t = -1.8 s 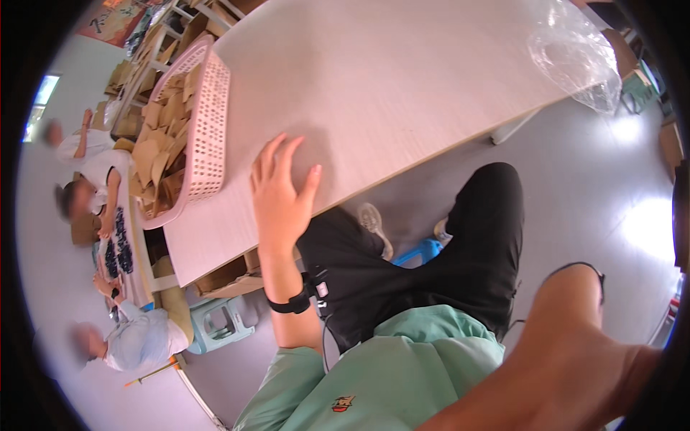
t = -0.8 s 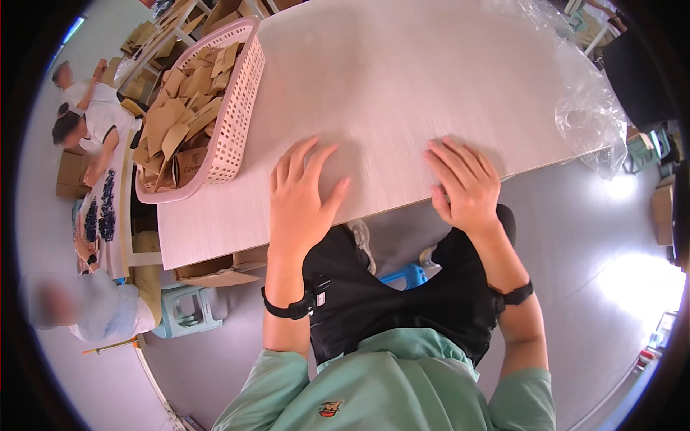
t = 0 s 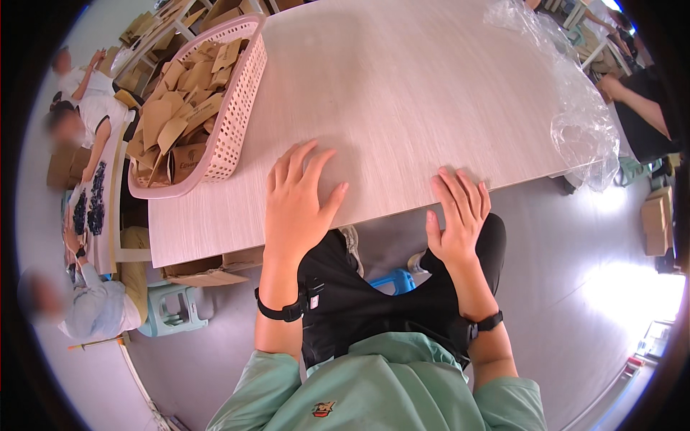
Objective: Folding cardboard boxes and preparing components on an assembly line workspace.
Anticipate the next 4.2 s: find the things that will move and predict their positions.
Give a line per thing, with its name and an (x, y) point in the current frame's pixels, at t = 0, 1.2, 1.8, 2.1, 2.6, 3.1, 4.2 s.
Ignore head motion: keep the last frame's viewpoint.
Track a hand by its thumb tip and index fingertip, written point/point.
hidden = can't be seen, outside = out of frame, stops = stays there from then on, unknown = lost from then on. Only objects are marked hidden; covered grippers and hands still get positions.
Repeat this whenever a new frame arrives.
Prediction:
left hand: (341, 186)/(331, 154) (357, 115)/(322, 79) (470, 199)/(475, 142) (421, 255)/(447, 196) (343, 283)/(348, 245) (374, 257)/(396, 242) (310, 207)/(303, 167)
right hand: (431, 209)/(437, 181) (462, 142)/(479, 108) (536, 173)/(539, 151) (492, 173)/(502, 143) (465, 238)/(463, 232) (427, 269)/(429, 247) (417, 155)/(434, 115)

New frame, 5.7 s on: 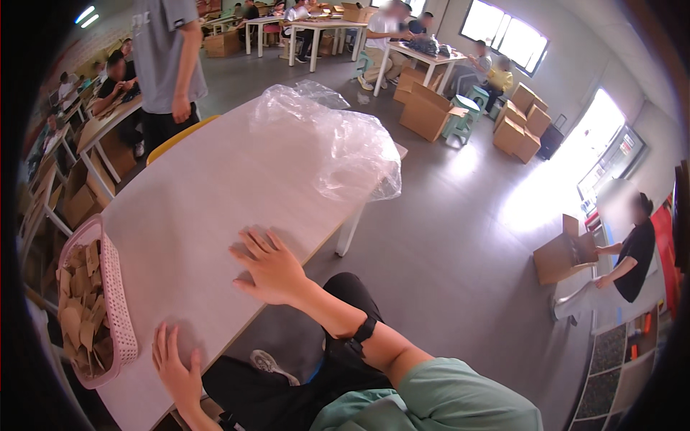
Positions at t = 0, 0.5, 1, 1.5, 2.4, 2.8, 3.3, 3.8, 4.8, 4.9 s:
left hand: (194, 352)/(174, 332) (190, 351)/(171, 330) (197, 352)/(176, 331) (250, 292)/(238, 263) (311, 257)/(305, 222) (286, 242)/(287, 214) (279, 279)/(267, 244) (206, 322)/(202, 290) (228, 313)/(217, 277) (227, 313)/(217, 278)
right hand: (238, 281)/(235, 249) (236, 282)/(234, 249) (241, 281)/(236, 248) (286, 297)/(287, 264) outside (438, 389)/(443, 386) outside (468, 386)/(466, 382) (429, 377)/(426, 378) (430, 379)/(426, 380)

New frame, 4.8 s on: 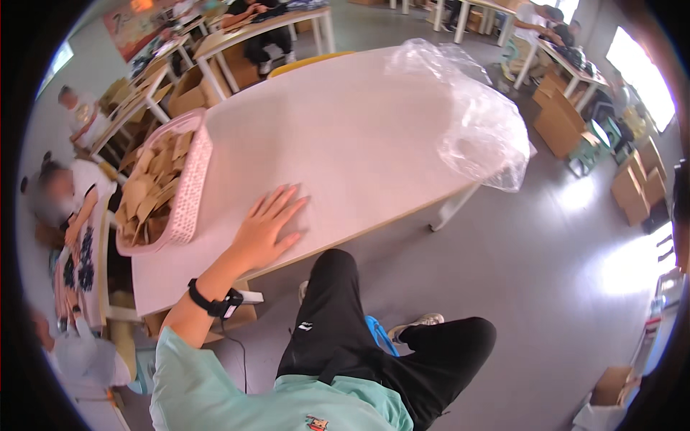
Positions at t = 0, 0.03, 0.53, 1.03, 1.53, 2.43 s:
left hand: (300, 236)/(305, 199) (299, 236)/(304, 199) (282, 229)/(292, 198) (284, 229)/(294, 196) (325, 220)/(341, 185) (301, 154)/(303, 149)
right hand: (444, 387)/(441, 386) (444, 389)/(440, 388) outside (528, 394)/(505, 385) (356, 199)/(355, 188) (293, 132)/(293, 138)

